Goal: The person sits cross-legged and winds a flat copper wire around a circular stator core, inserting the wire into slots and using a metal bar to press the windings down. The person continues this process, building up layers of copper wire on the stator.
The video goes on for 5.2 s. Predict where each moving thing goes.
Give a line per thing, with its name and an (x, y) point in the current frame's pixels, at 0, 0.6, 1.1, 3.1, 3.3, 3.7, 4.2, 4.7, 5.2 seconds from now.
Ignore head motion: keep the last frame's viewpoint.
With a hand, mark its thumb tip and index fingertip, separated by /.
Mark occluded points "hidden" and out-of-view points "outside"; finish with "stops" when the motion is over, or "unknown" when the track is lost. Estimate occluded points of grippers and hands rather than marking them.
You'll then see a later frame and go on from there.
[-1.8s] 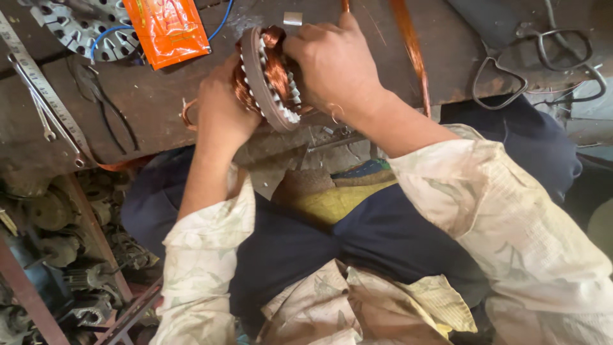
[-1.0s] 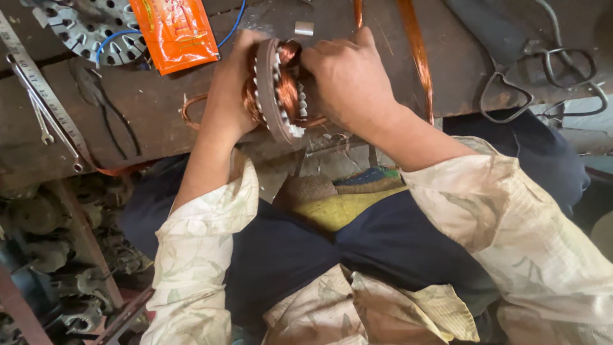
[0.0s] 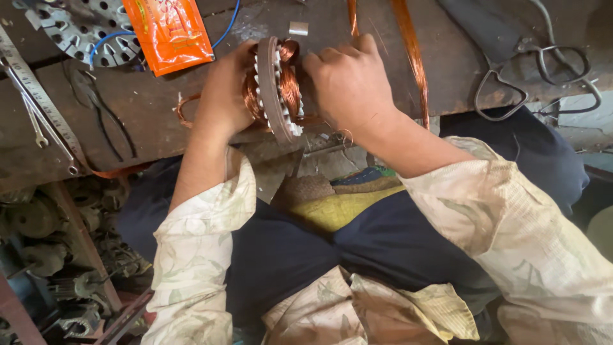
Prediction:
copper wire coil: (187, 111) (185, 118) (260, 95) stops
large metal scissors: (512, 50) (512, 50) (512, 50) (512, 50) (512, 50) (512, 50) (512, 50) (540, 56) outside
tan insulation paper strip: hidden hidden hidden outside outside outside (204, 210) (72, 274) (55, 222)
left hand: (276, 88)/(273, 53) (279, 87)/(279, 63) (276, 88)/(274, 48) (194, 38)/(181, 5) (194, 30)/(181, 6) (176, 23)/(163, 10) (333, 171)/(324, 127) (271, 129)/(252, 96) (241, 104)/(224, 78)

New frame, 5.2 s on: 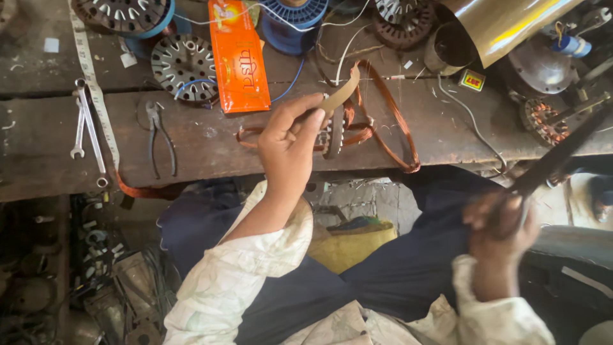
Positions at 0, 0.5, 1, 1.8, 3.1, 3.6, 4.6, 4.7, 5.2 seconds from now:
large metal scissors: (536, 174) (355, 142) (353, 144) (332, 183) (360, 162) (359, 155) (357, 156) stops
tan insulation paper strip: (341, 94) (339, 63) (339, 72) hidden (363, 83) (337, 84) (338, 85) (336, 85) (330, 84)
left hand: (321, 115)/(316, 99) (319, 93)/(311, 79) (331, 111)/(328, 93) (309, 135)/(296, 132) (343, 128)/(340, 119) (331, 115)/(327, 103) (332, 118)/(322, 100) (331, 117)/(323, 98) (327, 121)/(327, 103)
right hand: (504, 195)/(499, 181) (359, 194)/(339, 155) (339, 195)/(338, 163) (328, 220)/(325, 181) (347, 208)/(345, 174) (343, 197)/(343, 166) (346, 204)/(343, 170) (345, 205)/(342, 172) (346, 209)/(340, 175)

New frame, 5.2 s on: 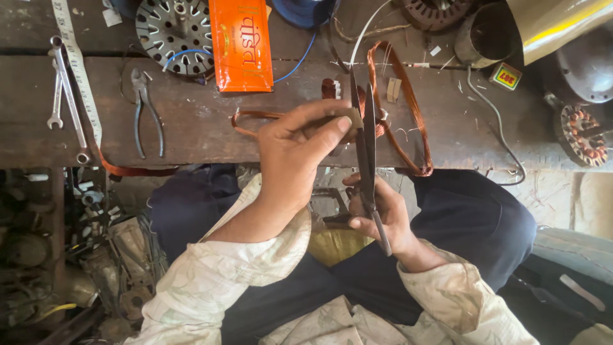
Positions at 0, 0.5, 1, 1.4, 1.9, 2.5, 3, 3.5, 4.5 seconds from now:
stator core with copper windings: (338, 91) (338, 91) (338, 91) (338, 91) (338, 91) (338, 91) (338, 91) (338, 91) (327, 116)
copper wire coil: (257, 122) (257, 122) (257, 122) (257, 122) (257, 122) (257, 122) (257, 122) (257, 122) (281, 112)
large metal scissors: (367, 163) (371, 164) (512, 112) (480, 129) (483, 127) (488, 140) stops
tan insulation paper strip: (351, 118) (352, 120) (227, 57) (264, 82) (312, 115) (375, 158) (377, 178) hidden hidden
left hand: (341, 128)/(342, 105) (346, 129)/(347, 104) (235, 67)/(231, 49) (215, 102)/(210, 92) (192, 80)/(179, 64) (367, 167)/(360, 150) (375, 185)/(369, 173) (298, 103)/(294, 92) (322, 114)/(317, 88)
right hand: (350, 223)/(349, 180) (352, 216)/(354, 181) (483, 147)/(523, 122) (470, 165)/(493, 143) (476, 155)/(498, 133) (383, 178)/(393, 143) (382, 183)/(389, 164) (403, 102)/(406, 89) (348, 121)/(348, 114)

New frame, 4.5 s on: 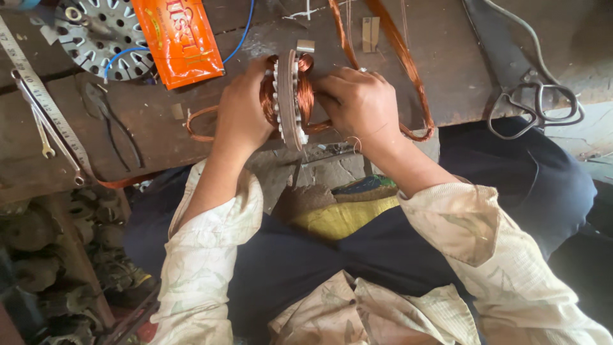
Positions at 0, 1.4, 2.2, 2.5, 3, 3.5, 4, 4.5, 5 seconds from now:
stator core with copper windings: (288, 99) (285, 99) (286, 96) (289, 93) (295, 97) (293, 113) (286, 118) (286, 116) (290, 98)
copper wire coil: (206, 125) (205, 113) (320, 108) (250, 104) (249, 106) (243, 111) (225, 112) (229, 115) (233, 109)
left hand: (288, 95)/(275, 66) (283, 89)/(279, 74) (249, 91)/(245, 73) (274, 151)/(279, 112) (268, 142)/(283, 127) (275, 141)/(288, 117) (276, 126)/(279, 108) (268, 138)/(279, 105) (272, 128)/(275, 108)
right hand: (319, 96)/(317, 88) (316, 89)/(319, 86) (348, 120)/(345, 103) (320, 139)/(309, 115) (317, 130)/(313, 117) (326, 122)/(311, 102) (326, 120)/(318, 109) (320, 123)/(319, 113) (316, 121)/(319, 100)

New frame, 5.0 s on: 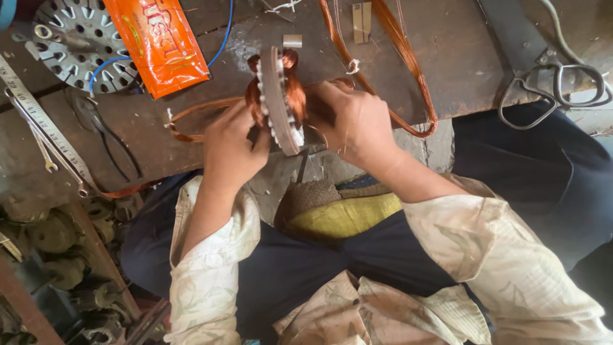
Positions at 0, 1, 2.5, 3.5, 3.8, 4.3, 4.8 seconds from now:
stator core with copper windings: (278, 100) (286, 116) (243, 97) (243, 97) (243, 97) (278, 106) (277, 94)
copper wire coil: (220, 115) (234, 127) (212, 119) stops
small insulation paper piece: (161, 117) (161, 117) (310, 98) (328, 93) (343, 84) hidden hidden
left hand: (265, 129)/(266, 110) (270, 133)/(274, 127) (303, 99)/(290, 73) (325, 93)/(314, 75) (295, 85)/(269, 51) (289, 98)/(294, 79) (294, 110)/(297, 92)
right hand: (308, 120)/(311, 99) (328, 112)/(322, 98) (334, 98)/(328, 79) (338, 102)/(338, 74) (344, 93)/(348, 79) (310, 122)/(308, 109) (306, 122)/(309, 108)

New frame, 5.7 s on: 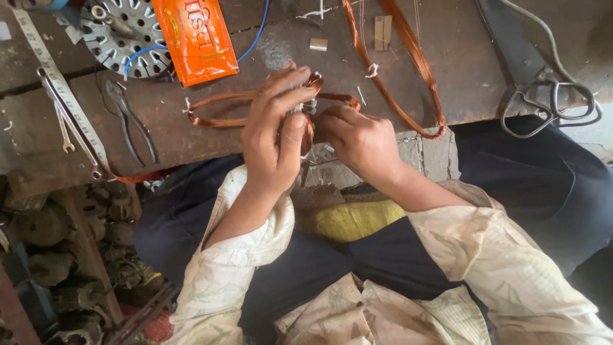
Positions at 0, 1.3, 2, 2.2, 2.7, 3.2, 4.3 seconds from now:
copper wire coil: (239, 109) (228, 118) (220, 128) (223, 125) (231, 128) (221, 132) (250, 118)
left hand: (299, 111)/(307, 89) (288, 137)/(289, 114) (280, 127)/(288, 111) (281, 126)/(293, 111) (221, 157)/(219, 134) (262, 147)/(271, 121) (298, 94)/(301, 80)
right hand: (324, 131)/(319, 118) (321, 109)/(329, 106) (329, 114)/(331, 95) (332, 134)/(326, 112) (326, 129)/(318, 91) (326, 135)/(319, 99) (317, 99)/(308, 88)

